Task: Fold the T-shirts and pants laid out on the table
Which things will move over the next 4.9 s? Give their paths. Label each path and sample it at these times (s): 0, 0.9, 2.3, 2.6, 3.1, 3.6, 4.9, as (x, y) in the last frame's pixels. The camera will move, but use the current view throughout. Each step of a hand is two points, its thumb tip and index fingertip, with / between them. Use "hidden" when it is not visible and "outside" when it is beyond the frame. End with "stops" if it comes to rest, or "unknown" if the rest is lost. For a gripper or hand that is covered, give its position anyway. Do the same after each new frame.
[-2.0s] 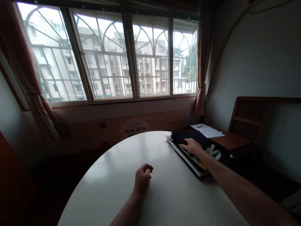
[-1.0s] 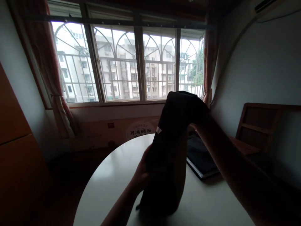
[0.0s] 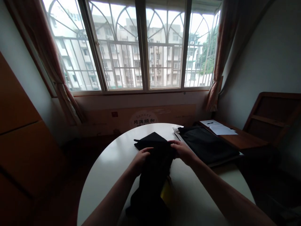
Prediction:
black T-shirt with yellow and white print: (154, 173) (156, 157) (158, 153) (158, 150) (162, 159) (162, 160) (164, 145)
left hand: (151, 155)/(153, 148) (147, 184)/(149, 177) (141, 161)/(145, 152) (142, 150)/(145, 151) (158, 149)/(158, 156) (163, 162)/(163, 158) (170, 159)/(175, 156)
right hand: (171, 145)/(169, 142) (173, 184)/(167, 172) (182, 157)/(170, 148) (177, 156)/(170, 152) (166, 152)/(164, 152) (168, 161)/(170, 159) (169, 85)/(177, 86)

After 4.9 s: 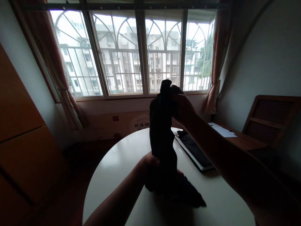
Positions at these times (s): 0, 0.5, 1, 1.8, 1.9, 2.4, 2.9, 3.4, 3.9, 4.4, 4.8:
black T-shirt with yellow and white print: (163, 148) (140, 147) (128, 163) (121, 163) (124, 165) (126, 161) (123, 162) (124, 161) (122, 162) (122, 167) (117, 167)
left hand: (169, 161)/(173, 158) (136, 170)/(144, 164) (118, 180)/(117, 167) unknown
right hand: (166, 96)/(173, 96) (163, 97)/(168, 98) (152, 128)/(151, 125) (149, 138)/(147, 136) (152, 143)/(150, 141) (150, 150)/(137, 145) (143, 143)/(140, 140) (147, 145)/(138, 140) (140, 144)/(136, 137) (149, 144)/(146, 137) (151, 146)/(147, 142)

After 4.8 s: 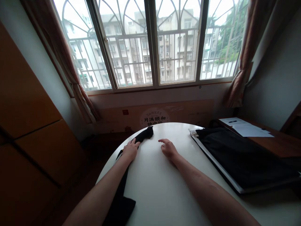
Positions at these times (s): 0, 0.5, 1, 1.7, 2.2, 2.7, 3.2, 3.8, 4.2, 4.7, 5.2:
black T-shirt with yellow and white print: (123, 173) (118, 172) (112, 174) (110, 180) (107, 186) stops
plain black garment: (238, 157) (238, 157) (238, 157) (238, 157) (241, 152) (214, 185) (184, 214) (191, 225) (189, 222) (187, 218) (187, 220)
left hand: (135, 147)/(140, 143) (131, 143)/(134, 140) (117, 191)/(109, 173) unknown
right hand: (163, 146)/(158, 141) (163, 146)/(158, 143) (165, 151)/(159, 149) (221, 145)/(216, 139) (215, 150)/(216, 153) (199, 170)/(202, 175) (194, 170)/(188, 158) (197, 179)/(191, 175) (193, 172)/(187, 153) (195, 176)/(187, 160) (186, 187)/(182, 189)

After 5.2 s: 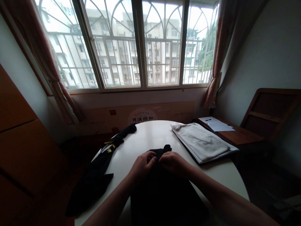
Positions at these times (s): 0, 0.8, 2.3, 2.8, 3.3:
plain black garment: (164, 190) (164, 189) (159, 116) (142, 78) (156, 141)
right hand: (163, 164)/(160, 166) (166, 161)/(158, 152) (194, 73)/(197, 74) (176, 27)/(190, 31) (149, 50)/(155, 50)

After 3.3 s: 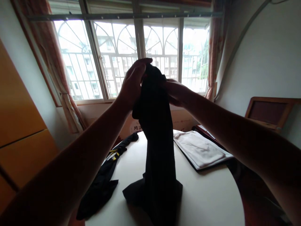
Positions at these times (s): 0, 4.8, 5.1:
plain black garment: (158, 148) (120, 160) (109, 157)
left hand: (145, 64)/(152, 60) (96, 188)/(102, 175) (91, 177)/(95, 168)
right hand: (152, 83)/(156, 82) (143, 129)/(144, 128) (134, 125)/(134, 125)

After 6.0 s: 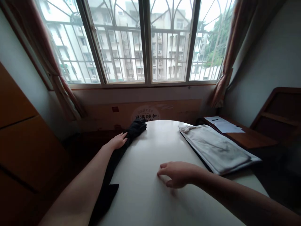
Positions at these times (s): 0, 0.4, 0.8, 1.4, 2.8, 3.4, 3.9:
plain black garment: (115, 158) (119, 154) (110, 163) stops
off-white T-shirt: (216, 148) (216, 148) (216, 148) (220, 145) (172, 191) (176, 194) (178, 197)
left hand: (127, 138)/(127, 132) (127, 135)/(124, 129) (167, 166)/(167, 154) (167, 166)/(168, 159) (182, 180)/(180, 174) (169, 166)/(168, 166) (174, 165)/(164, 156)
right hand: (169, 186)/(158, 179) (196, 149)/(189, 147) (198, 147)/(201, 149) (196, 143)/(197, 149) (190, 155)/(186, 153) (196, 154)/(194, 151) (194, 174)/(188, 180)

